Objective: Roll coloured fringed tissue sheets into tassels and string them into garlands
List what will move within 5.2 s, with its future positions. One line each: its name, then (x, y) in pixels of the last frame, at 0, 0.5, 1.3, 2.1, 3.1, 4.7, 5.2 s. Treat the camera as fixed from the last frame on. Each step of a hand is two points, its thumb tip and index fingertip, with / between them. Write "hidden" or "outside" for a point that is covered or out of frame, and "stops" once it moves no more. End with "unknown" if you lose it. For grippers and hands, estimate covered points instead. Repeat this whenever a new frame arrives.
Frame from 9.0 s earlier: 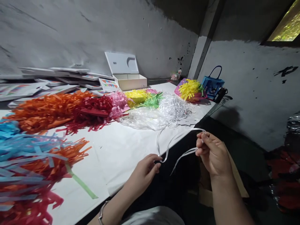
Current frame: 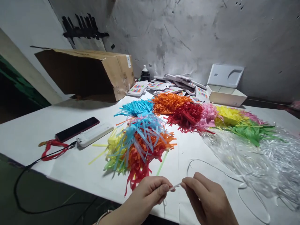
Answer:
white ribbon string: (192, 162) (190, 162) (191, 162) (191, 162) (187, 149) hidden hidden
thin metal needle: (175, 186) (176, 190) (178, 197) hidden hidden hidden hidden
left hand: (172, 184)/(174, 196) (173, 187)/(177, 195) (174, 193)/(171, 197) (184, 190)/(178, 198) (144, 139)/(149, 134) unknown
right hand: (185, 186)/(182, 191) (187, 188)/(184, 192) (189, 189)/(187, 195) (187, 183)/(185, 191) (238, 157)/(234, 157) unknown

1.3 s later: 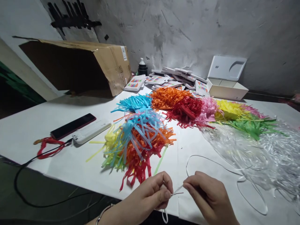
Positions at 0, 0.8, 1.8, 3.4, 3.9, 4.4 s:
white ribbon string: (190, 159) (190, 159) (186, 145) hidden hidden (183, 160)
left hand: (173, 191)/(169, 194) (183, 188)/(177, 195) (142, 135)/(147, 130) unknown
right hand: (188, 186)/(186, 192) (186, 180)/(183, 188) (240, 154)/(235, 153) unknown

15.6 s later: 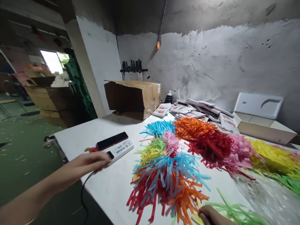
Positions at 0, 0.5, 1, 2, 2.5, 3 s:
thin metal needle: hidden hidden (229, 196) hidden hidden outside
pink tissue tassel: (170, 142) (173, 144) (182, 202) outside outside outside
left hand: (110, 160)/(114, 166) (178, 138)/(178, 138) (205, 188)/(200, 186) outside outside outside

